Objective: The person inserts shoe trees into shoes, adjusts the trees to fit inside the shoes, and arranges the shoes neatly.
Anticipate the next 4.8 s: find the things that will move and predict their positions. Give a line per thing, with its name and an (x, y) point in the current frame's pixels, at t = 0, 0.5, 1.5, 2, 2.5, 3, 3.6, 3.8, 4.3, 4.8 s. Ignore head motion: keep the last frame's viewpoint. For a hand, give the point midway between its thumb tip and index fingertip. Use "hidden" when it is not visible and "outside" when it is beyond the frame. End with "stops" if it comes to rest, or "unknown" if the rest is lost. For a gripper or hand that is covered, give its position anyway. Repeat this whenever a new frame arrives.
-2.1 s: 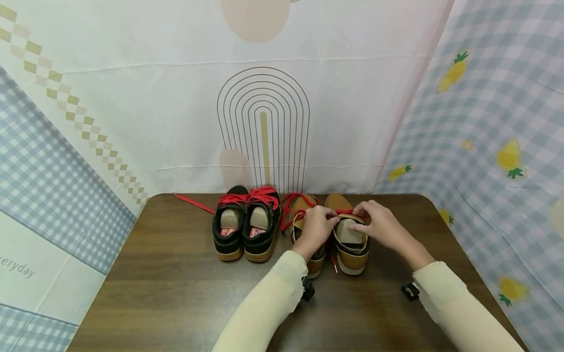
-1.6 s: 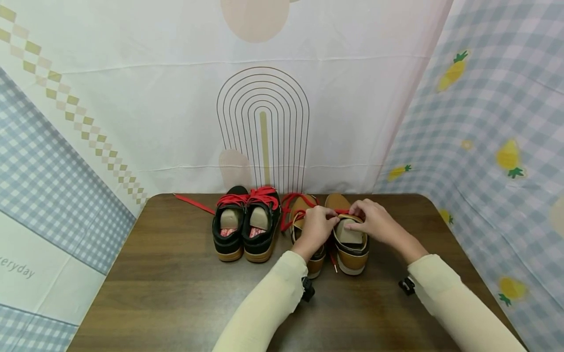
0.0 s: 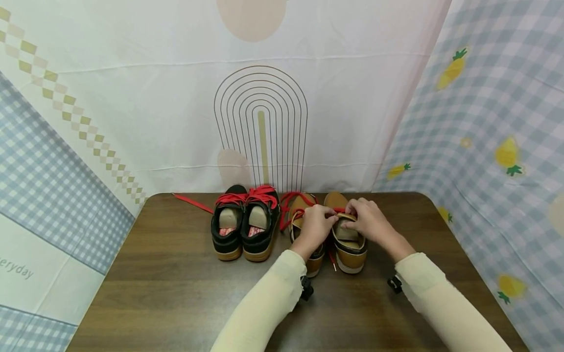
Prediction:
beige shoe tree: (348, 231) (346, 231) (346, 230) (345, 228) (347, 229) (347, 229) (341, 231) (338, 231) (334, 231) (328, 224)
tan shoe with red laces: (347, 236) (347, 236) (346, 235) (346, 235) (347, 234) (346, 233) (340, 236) (338, 236) (334, 235) (328, 230)
left hand: (340, 215) (340, 215) (340, 216) (340, 219) (318, 207) (298, 220) (298, 222) (298, 222) (295, 219) (291, 216)
right hand: (347, 220) (347, 220) (348, 221) (347, 220) (358, 216) (362, 226) (355, 231) (352, 232) (347, 232) (343, 225)

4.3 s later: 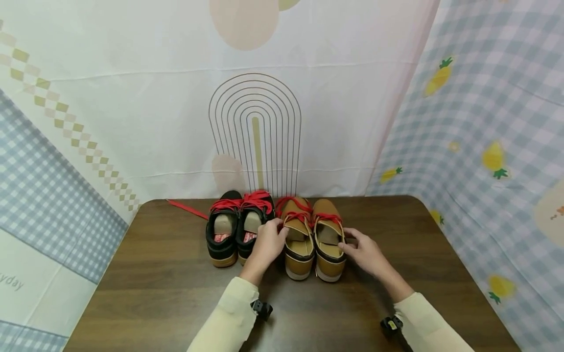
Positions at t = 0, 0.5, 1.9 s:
beige shoe tree: (329, 235) (323, 228) (324, 224)
left hand: (290, 224) (286, 221) (279, 211)
right hand: (342, 236) (337, 228) (342, 215)

